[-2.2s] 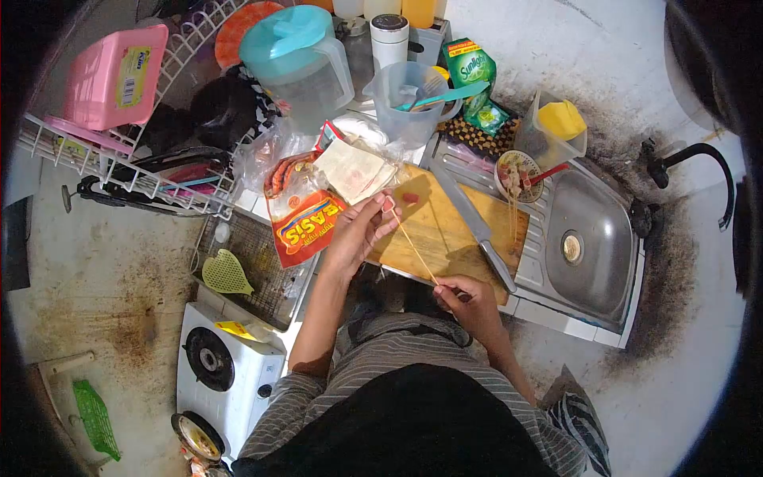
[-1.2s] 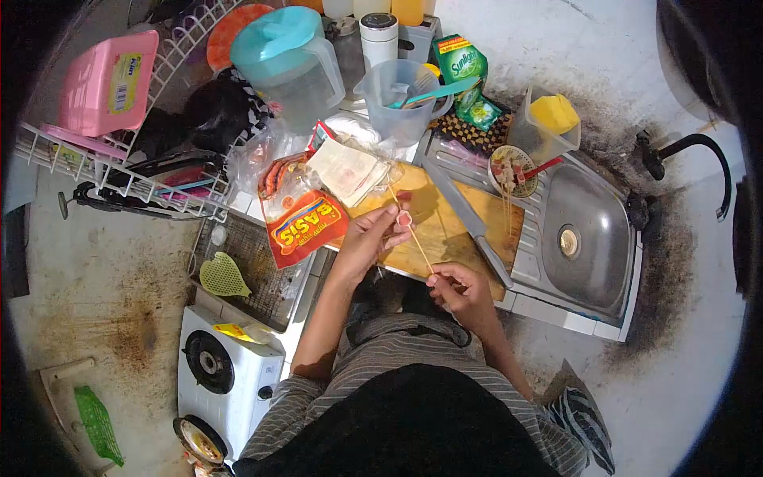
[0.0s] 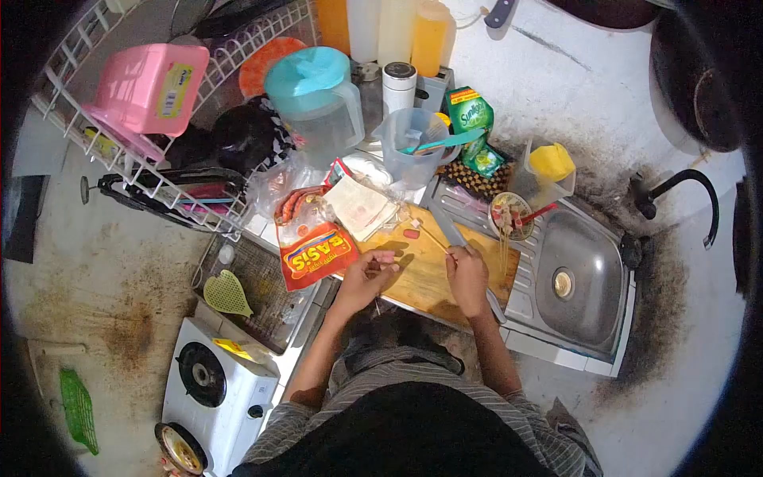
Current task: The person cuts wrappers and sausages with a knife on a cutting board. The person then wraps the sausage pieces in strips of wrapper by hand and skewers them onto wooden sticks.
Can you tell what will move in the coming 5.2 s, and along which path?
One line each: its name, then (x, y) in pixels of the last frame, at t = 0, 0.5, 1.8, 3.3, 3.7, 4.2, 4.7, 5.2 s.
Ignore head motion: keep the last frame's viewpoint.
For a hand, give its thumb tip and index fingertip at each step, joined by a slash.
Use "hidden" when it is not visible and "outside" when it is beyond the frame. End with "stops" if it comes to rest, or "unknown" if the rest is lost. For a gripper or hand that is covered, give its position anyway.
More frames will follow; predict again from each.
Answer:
wooden skewer: (430, 236) (431, 219) stops
large kitchen knife: (455, 241) (455, 241) (478, 345) (418, 302) (419, 310) (440, 368) (440, 326) (424, 305)
square wrapper sheet: (359, 206) (360, 207) (412, 269) (411, 277) stops
left hand: (394, 269)/(392, 256) (345, 190)/(338, 173) (402, 260)/(393, 251) (415, 268)/(420, 245) (417, 269)/(426, 249) (414, 269)/(423, 249) (416, 242)/(420, 235) (415, 243)/(418, 237)
right hand: (450, 256)/(451, 252) (457, 236)/(458, 230) (481, 358)/(495, 352) (455, 367)/(462, 339) (458, 372)/(464, 347) (475, 422)/(481, 402) (461, 380)/(473, 356) (449, 353)/(456, 328)

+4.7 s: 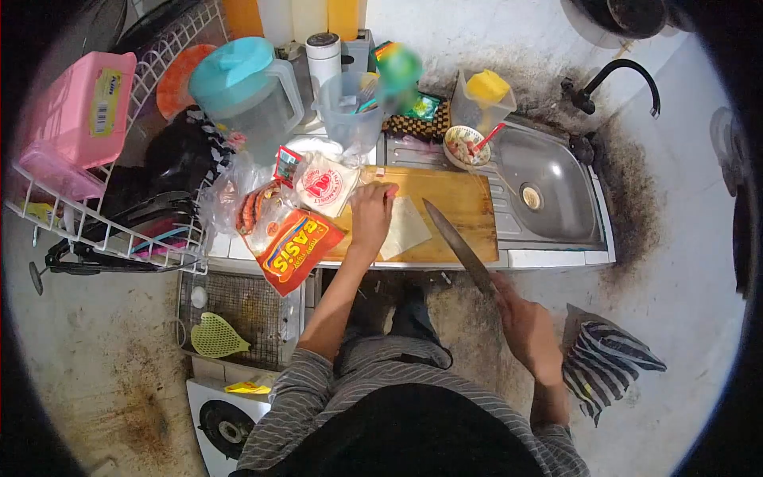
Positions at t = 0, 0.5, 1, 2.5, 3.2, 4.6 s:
large kitchen knife: (464, 253) (439, 239) (433, 231) (448, 206) (452, 212) (452, 212)
small pink sausage piece: hidden hidden hidden (381, 213) (363, 239) (376, 258)
thin wrapper strip: hidden hidden hidden hidden (371, 235) (380, 265)
left hand: (391, 196)/(392, 189) (391, 198)/(391, 191) (391, 198)/(391, 192) (388, 218)/(383, 206) (367, 244)/(364, 232) (371, 260)/(365, 238)
right hand: (500, 302)/(499, 275) (477, 282)/(473, 254) (473, 275)/(467, 249) (477, 233)/(476, 213) (411, 208)/(415, 201) (385, 266)/(383, 246)

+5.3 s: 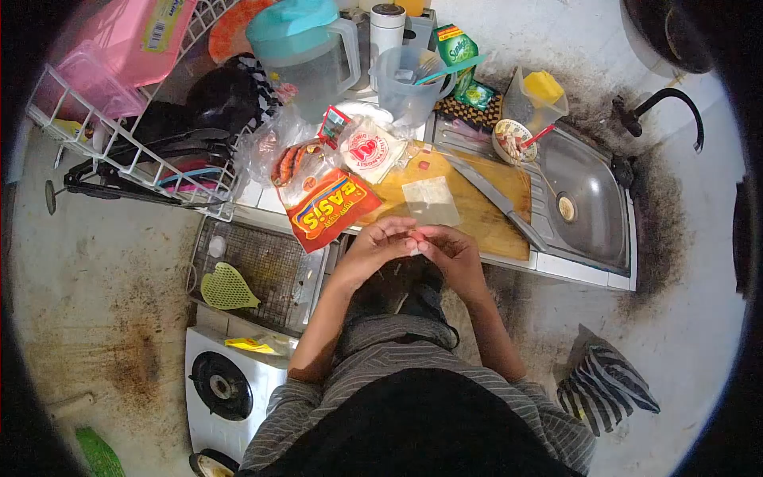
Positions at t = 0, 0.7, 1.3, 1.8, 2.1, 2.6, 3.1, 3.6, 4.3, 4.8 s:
small pink sausage piece: (416, 237) (423, 240) (414, 242) (412, 240) (414, 239) (416, 245) (409, 254) (401, 248) (407, 246) (417, 239)
thin wrapper strip: (414, 247) (415, 252) (405, 259) (406, 255) (405, 260) (408, 260) (405, 267) (401, 249) (407, 248) (417, 240)
left hand: (412, 244)/(413, 219) (415, 252)/(413, 218) (410, 242)/(409, 220) (404, 244)/(400, 213) (406, 244)/(402, 219) (402, 255)/(404, 221) (405, 255)/(400, 224) (395, 255)/(394, 223) (397, 254)/(405, 238) (409, 248)/(416, 240)
right hand: (421, 247)/(415, 230) (428, 249)/(425, 235) (423, 254)/(421, 232) (414, 251)/(410, 237) (414, 249)/(410, 236) (418, 253)/(415, 241) (414, 267)/(410, 246) (404, 264)/(407, 247) (415, 249)/(417, 237) (424, 242)/(428, 229)

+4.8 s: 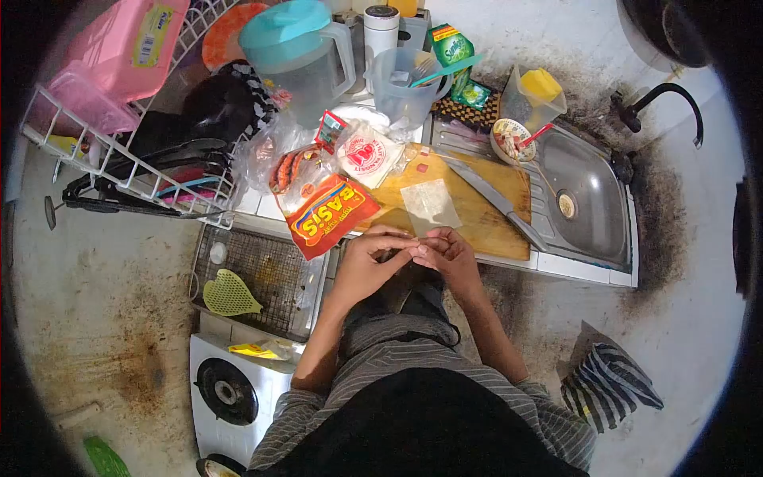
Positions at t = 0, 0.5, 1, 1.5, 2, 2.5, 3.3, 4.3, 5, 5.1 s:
wooden skewer: (444, 156) (444, 156) (444, 157) (432, 203) (411, 240) (410, 244) (403, 244) (389, 246) (397, 241) (400, 239)
wrapped sausage piece: (424, 150) (424, 150) (425, 151) (423, 195) (408, 238) (407, 244) (398, 239) (386, 240) (394, 235) (397, 233)
small pink sausage piece: (416, 244) (438, 234) (394, 227) (362, 212) (360, 211) (363, 218) (370, 219) (370, 228) (384, 227) (383, 226)
thin wrapper strip: (416, 244) (438, 234) (394, 227) (362, 212) (360, 211) (363, 218) (370, 219) (370, 228) (384, 227) (383, 226)
left hand: (408, 253)/(415, 245) (425, 248)/(429, 230) (389, 226)/(392, 213) (351, 210)/(358, 202) (350, 211)/(356, 203) (354, 218)/(360, 206) (370, 219)/(373, 206) (368, 216)/(376, 212) (384, 219)/(390, 209) (381, 214)/(388, 203)
right hand: (423, 247)/(427, 234) (438, 245)/(444, 232) (466, 163)/(467, 150) (465, 232)/(462, 228) (451, 269)/(451, 265) (450, 269)/(454, 264) (440, 267)/(441, 262) (430, 265)/(430, 266) (437, 259)/(435, 259) (447, 249)/(445, 246)

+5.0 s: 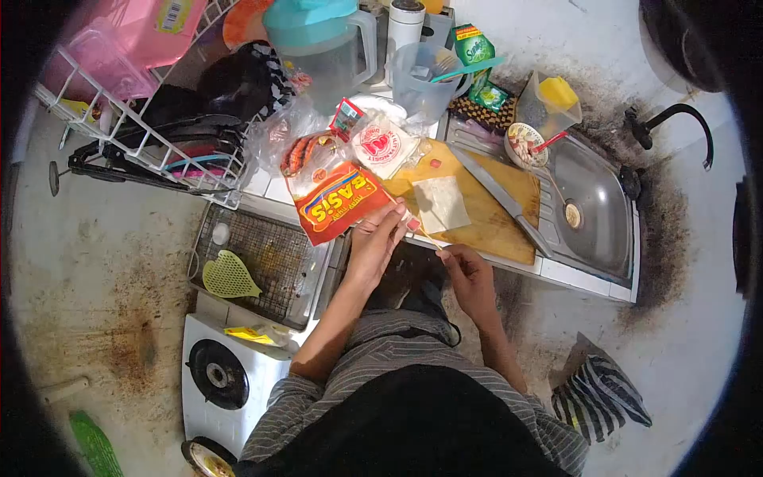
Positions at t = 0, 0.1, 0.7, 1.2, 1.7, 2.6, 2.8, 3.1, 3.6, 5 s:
wooden skewer: (417, 228) (421, 225) (470, 163) (487, 179) stops
large kitchen knife: (502, 198) (502, 198) (502, 198) (511, 196) (513, 199) (487, 229) (483, 227) (490, 238) (525, 307) (501, 212)
wrapped sausage piece: (412, 223) (416, 220) (460, 157) (473, 165) stops
small pink sausage piece: (403, 213) (405, 211) (451, 152) (465, 159) stops
thin wrapper strip: (403, 213) (405, 211) (451, 152) (465, 159) stops
left hand: (396, 209)/(403, 200) (394, 204)/(402, 194) (375, 203)/(385, 213) (420, 202)/(422, 191) (443, 205)/(442, 185) (441, 206)/(442, 179) (441, 206)/(442, 179) (442, 206)/(446, 177) (453, 200)/(451, 174) (455, 176)/(449, 163)
right hand: (445, 255)/(443, 255) (456, 245)/(455, 242) (493, 172)/(492, 170) (501, 239)/(510, 222) (522, 235)/(531, 222) (507, 277)/(517, 270) (504, 277)/(514, 268) (510, 294)/(522, 280) (553, 344)/(558, 330) (518, 246)/(525, 228)

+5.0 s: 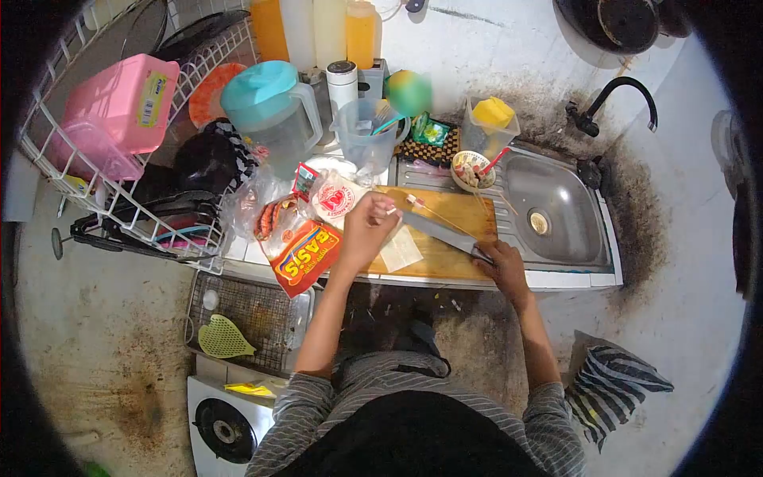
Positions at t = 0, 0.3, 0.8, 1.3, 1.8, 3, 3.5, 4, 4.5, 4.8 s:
large kitchen knife: (449, 237) (434, 232) (443, 236) stops
small pink sausage piece: (392, 197) (392, 197) (384, 206) (379, 243) (377, 250) (394, 256) (390, 262) (391, 261) (395, 264) (399, 262)
thin wrapper strip: (391, 213) (360, 224) (358, 250) (373, 248) (375, 259) (391, 280) (389, 275) (389, 268) (398, 266) (400, 262)
left hand: (399, 215)/(392, 205) (368, 228)/(356, 216) (355, 248)/(343, 227) (369, 247)/(359, 223) (371, 250)/(367, 227) (388, 270)/(387, 243) (384, 257)/(385, 247) (387, 262)/(383, 244) (391, 274)/(384, 243) (392, 270)/(385, 242)
right hand: (478, 265)/(481, 247) (452, 246)/(460, 232) (388, 201)/(390, 194) (383, 249)/(381, 238) (386, 252)/(381, 243) (398, 262)/(394, 249) (395, 270)/(389, 255) (396, 274)/(392, 252) (402, 264)/(396, 251) (400, 268)/(396, 254)

